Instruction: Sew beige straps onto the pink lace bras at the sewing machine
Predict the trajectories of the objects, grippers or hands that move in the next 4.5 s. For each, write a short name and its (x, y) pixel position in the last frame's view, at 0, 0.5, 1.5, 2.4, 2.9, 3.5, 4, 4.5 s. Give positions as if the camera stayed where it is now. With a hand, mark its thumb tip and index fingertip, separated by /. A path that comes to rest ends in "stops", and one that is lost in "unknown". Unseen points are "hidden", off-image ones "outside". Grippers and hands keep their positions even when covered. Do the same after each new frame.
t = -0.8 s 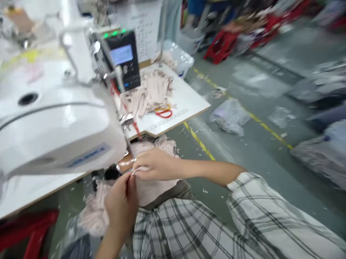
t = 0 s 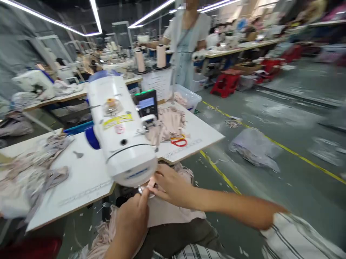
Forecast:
pink lace bra: (170, 209) (168, 215) (173, 197) (174, 194) (171, 196) (176, 221) (144, 258) (155, 253)
beige strap: (151, 184) (153, 190) hidden hidden hidden (162, 199) (137, 213) (139, 220)
left hand: (142, 201)/(149, 189) (141, 202)/(149, 193) (153, 195)/(154, 189) (151, 196)/(152, 183) (149, 197)/(150, 187) (153, 210)/(156, 209) (124, 231)/(128, 238) (138, 221)/(145, 222)
right hand: (154, 189)/(151, 184) (157, 192)/(152, 189) (158, 178)/(151, 176) (158, 176)/(150, 172) (157, 177)/(149, 169) (169, 206)/(177, 212) (139, 211)/(140, 211) (149, 228)/(146, 228)

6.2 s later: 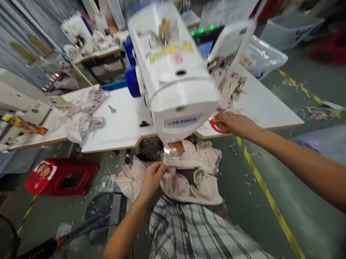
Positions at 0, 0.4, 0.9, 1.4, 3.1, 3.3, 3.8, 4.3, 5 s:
pink lace bra: (190, 187) (186, 183) (181, 183) (178, 182) (191, 188) (200, 182) (193, 158) stops
red and yellow scissors: (217, 124) (202, 179) (191, 172) (190, 172) (220, 117) stops
beige strap: (169, 171) (170, 170) (170, 168) (170, 166) (188, 160) (191, 152) (183, 151) hidden hidden
left hand: (167, 166)/(169, 171) (168, 164)/(172, 166) (169, 166)/(173, 170) (171, 162)/(172, 167) (187, 166)/(181, 176) (182, 157)/(182, 173) (174, 154)/(174, 149) stops
right hand: (217, 125)/(217, 118) (207, 190)/(200, 176) (193, 180)/(185, 169) (188, 186)/(183, 170) (194, 161)/(181, 163) (190, 151)/(191, 156) (180, 133)/(181, 133) (180, 130)/(178, 129) (179, 130)/(178, 129)

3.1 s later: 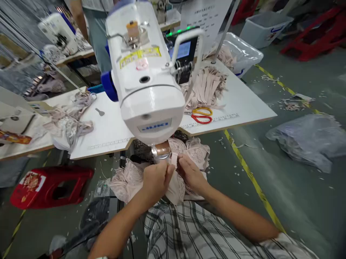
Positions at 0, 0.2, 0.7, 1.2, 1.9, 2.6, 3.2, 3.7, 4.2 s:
pink lace bra: (177, 187) (184, 181) (179, 157) (179, 156) (180, 157) (177, 158) (175, 158) (176, 168) (173, 181)
beige strap: (174, 160) (175, 152) (169, 151) hidden hidden hidden hidden (166, 148) (186, 173)
left hand: (173, 166)/(168, 176) (167, 158)/(168, 173) (161, 155)/(162, 150) (160, 152)/(160, 149) (161, 153)/(161, 150) (156, 154)/(157, 151) (151, 154)/(153, 151) (157, 157)/(153, 155) (167, 176)/(167, 172)
right hand: (179, 160)/(169, 163) (174, 152)/(177, 156) (165, 134)/(167, 134) (166, 131)/(163, 130) (165, 131)/(164, 130) (164, 132)/(164, 134) (167, 136)/(166, 135) (171, 146)/(171, 144) (174, 183)/(172, 183)

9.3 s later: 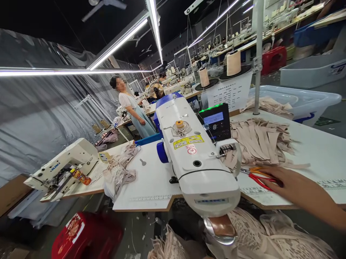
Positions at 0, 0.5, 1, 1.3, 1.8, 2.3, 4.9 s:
red and yellow scissors: (259, 176) (260, 179) (297, 246) outside outside outside (284, 179)

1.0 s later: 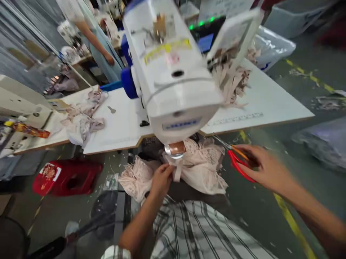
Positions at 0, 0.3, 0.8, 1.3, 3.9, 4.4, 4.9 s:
pink lace bra: (200, 176) (204, 177) (202, 170) (201, 169) (186, 182) (206, 189) (204, 189)
red and yellow scissors: (215, 151) (221, 184) (210, 183) (208, 182) (224, 114) stops
beige strap: (178, 171) (192, 173) (194, 175) (191, 174) hidden hidden hidden
left hand: (176, 167)/(174, 167) (185, 168)/(182, 166) (187, 168)/(184, 168) (185, 167)/(181, 166) (147, 165)/(151, 173) (174, 166)/(171, 155) (196, 172)/(196, 175)

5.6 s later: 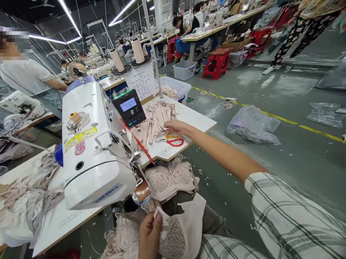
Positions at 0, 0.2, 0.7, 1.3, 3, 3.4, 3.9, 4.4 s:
pink lace bra: (180, 230) (177, 235) (169, 236) (174, 236) (155, 219) (157, 218) (159, 210) (159, 209)
beige strap: (161, 130) (168, 161) (172, 197) (165, 206) hidden hidden hidden hidden
left hand: (161, 213)/(163, 225) (156, 212)/(159, 223) (153, 220)/(156, 225) (166, 230)/(166, 230) (143, 199)/(146, 193) (142, 198)/(146, 192) (141, 202)/(144, 196) (138, 205)/(142, 199)
right hand: (163, 127)/(165, 130) (165, 163)/(166, 163) (170, 206)/(169, 210) (162, 211)/(162, 212) unknown

